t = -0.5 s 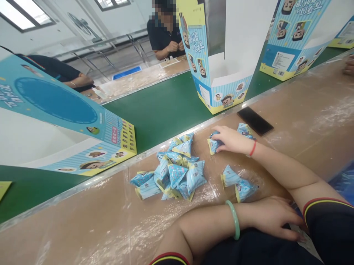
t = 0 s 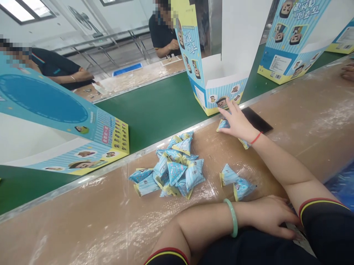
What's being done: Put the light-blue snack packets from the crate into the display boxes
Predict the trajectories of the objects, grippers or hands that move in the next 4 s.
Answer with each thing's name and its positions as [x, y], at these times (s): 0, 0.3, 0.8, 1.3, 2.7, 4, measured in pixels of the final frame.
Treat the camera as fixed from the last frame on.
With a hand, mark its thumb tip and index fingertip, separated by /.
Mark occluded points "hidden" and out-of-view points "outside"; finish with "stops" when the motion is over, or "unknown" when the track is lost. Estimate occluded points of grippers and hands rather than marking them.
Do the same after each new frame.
light-blue snack packet: [225, 125] [232, 118] stops
light-blue snack packet: [187, 136] [187, 136] [205, 136] [214, 133] hidden [216, 140]
light-blue snack packet: [183, 146] [183, 146] [204, 146] [207, 159] [209, 156] [215, 154]
left hand: [299, 242]/[301, 232] [300, 244]/[302, 233] [300, 243]/[300, 231] [301, 244]/[303, 232] [304, 239]/[305, 226] [304, 245]/[305, 233]
right hand: [220, 130]/[217, 111] [201, 145]/[189, 143] [212, 140]/[204, 141] [216, 136]/[212, 127] [207, 151]/[213, 146] [200, 186]/[188, 170]

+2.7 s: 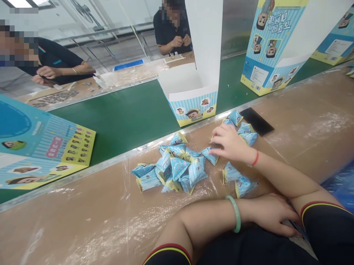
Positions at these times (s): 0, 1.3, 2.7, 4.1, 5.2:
light-blue snack packet: [210, 155] [218, 150] stops
light-blue snack packet: [197, 171] [195, 175] [250, 136] [260, 154] [260, 154]
light-blue snack packet: hidden hidden [202, 161] [201, 163] [268, 175]
left hand: [302, 240]/[303, 227] [302, 246]/[303, 234] [303, 247]/[303, 233] [300, 247]/[302, 234] [300, 249]/[303, 238]
right hand: [208, 149]/[214, 145] [200, 184]/[189, 167] [250, 122]/[257, 131] [206, 160]/[209, 155] [270, 167]/[276, 174]

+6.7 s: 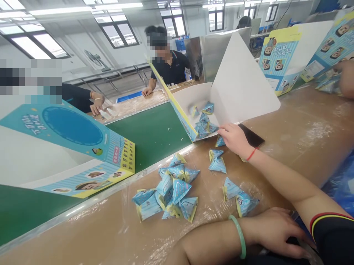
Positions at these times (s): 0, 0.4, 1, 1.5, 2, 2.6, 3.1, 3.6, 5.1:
open blue and yellow display box: [206, 107] [195, 111] [181, 119] stops
light-blue snack packet: [191, 174] [191, 174] [191, 174] [192, 176] [195, 161] [250, 174] [259, 178] hidden hidden
light-blue snack packet: [180, 189] [180, 189] [180, 189] [180, 189] [180, 189] [180, 189] [180, 189] [206, 194] hidden
light-blue snack packet: [189, 208] [189, 208] [189, 208] [189, 208] [189, 208] [189, 208] [189, 208] hidden [185, 200]
left hand: [308, 263]/[311, 247] [309, 263]/[310, 246] [321, 264]/[320, 249] outside/[322, 249] outside/[320, 249] outside/[320, 253] [321, 262]/[324, 252] [320, 261]/[321, 248] [320, 263]/[321, 254]
right hand: [223, 132]/[217, 135] [213, 132]/[207, 123] [219, 168]/[218, 171] [191, 174]/[195, 173] [201, 158]/[215, 159] [255, 167]/[264, 173] [195, 202]/[203, 201] [201, 177]/[210, 180] [180, 202]/[184, 196]

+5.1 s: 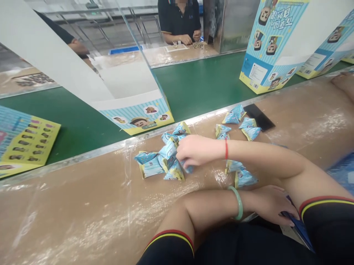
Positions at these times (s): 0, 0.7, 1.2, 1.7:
light-blue snack packet: [187, 166] [202, 165] [201, 178] [201, 178]
right hand: [183, 167]/[186, 163] [201, 164]/[210, 160] [183, 142]/[188, 138] [187, 149]/[194, 144]

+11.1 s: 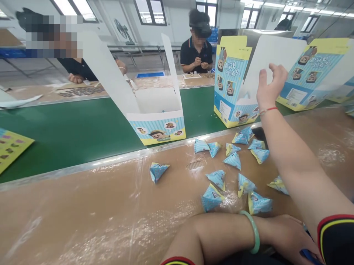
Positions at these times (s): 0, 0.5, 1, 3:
light-blue snack packet: [158, 172] [158, 173] [192, 144] hidden
right hand: [261, 73]/[267, 65] [156, 167]/[146, 167] [200, 146]/[197, 140] outside

